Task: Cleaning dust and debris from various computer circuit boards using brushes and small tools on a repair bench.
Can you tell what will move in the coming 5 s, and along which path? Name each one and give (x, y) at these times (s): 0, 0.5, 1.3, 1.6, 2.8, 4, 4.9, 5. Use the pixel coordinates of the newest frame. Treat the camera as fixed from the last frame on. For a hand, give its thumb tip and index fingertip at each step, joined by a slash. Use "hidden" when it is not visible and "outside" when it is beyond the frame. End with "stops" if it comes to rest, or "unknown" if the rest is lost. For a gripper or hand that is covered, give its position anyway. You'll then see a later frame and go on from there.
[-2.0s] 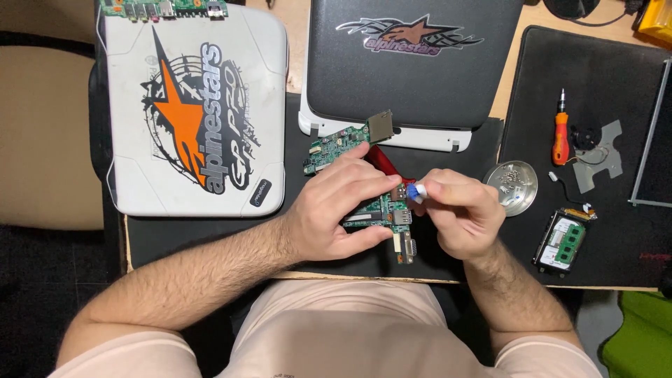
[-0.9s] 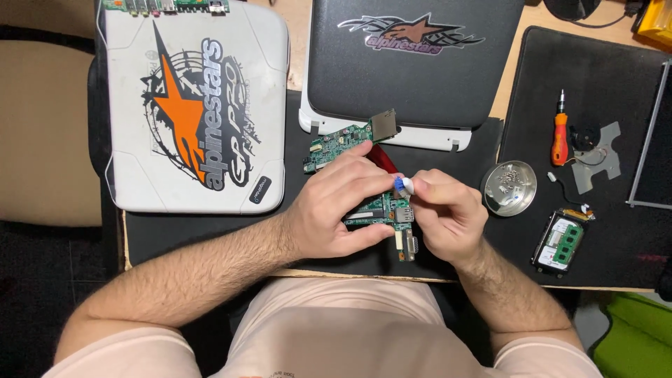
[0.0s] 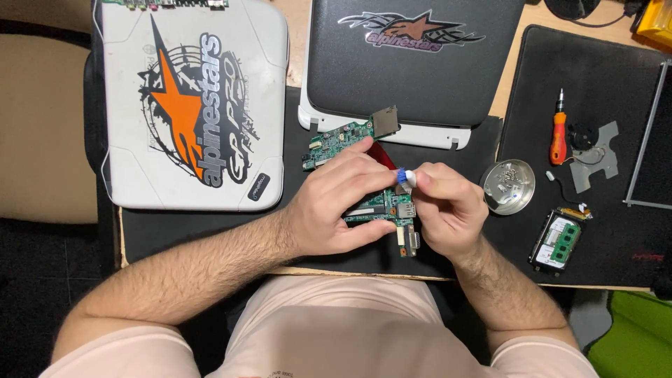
white toothbrush with blue bristles: (410, 178) (414, 193) (407, 174) (407, 185) (411, 194) (430, 198) (429, 180) (425, 173)
right hand: (414, 185)/(414, 180) (422, 196)/(415, 190) (412, 183)/(410, 178) (413, 192)/(408, 186) (419, 199)/(415, 197) (434, 195)/(424, 188) (438, 185)/(432, 177) (433, 184)/(431, 172)

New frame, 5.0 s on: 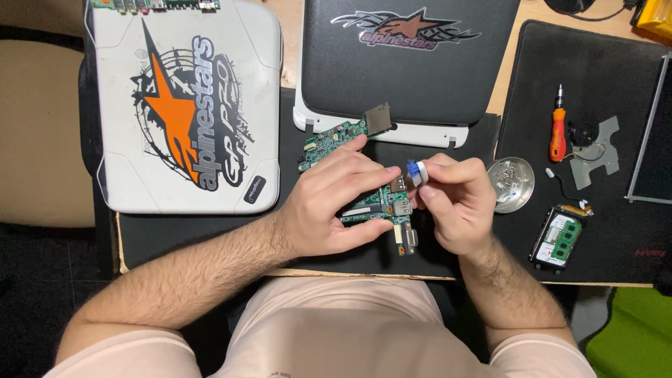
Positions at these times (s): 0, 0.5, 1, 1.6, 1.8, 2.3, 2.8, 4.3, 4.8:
white toothbrush with blue bristles: (421, 172) (407, 179) (404, 173) (422, 169) (411, 178) (404, 185) (406, 181) (401, 203) (399, 197)
right hand: (430, 183)/(427, 171) (410, 189)/(412, 177) (414, 183)/(408, 173) (428, 181)/(431, 173) (417, 184)/(421, 176) (411, 191)/(408, 186) (412, 186)/(411, 180) (410, 203)/(410, 200) (410, 197)/(406, 196)

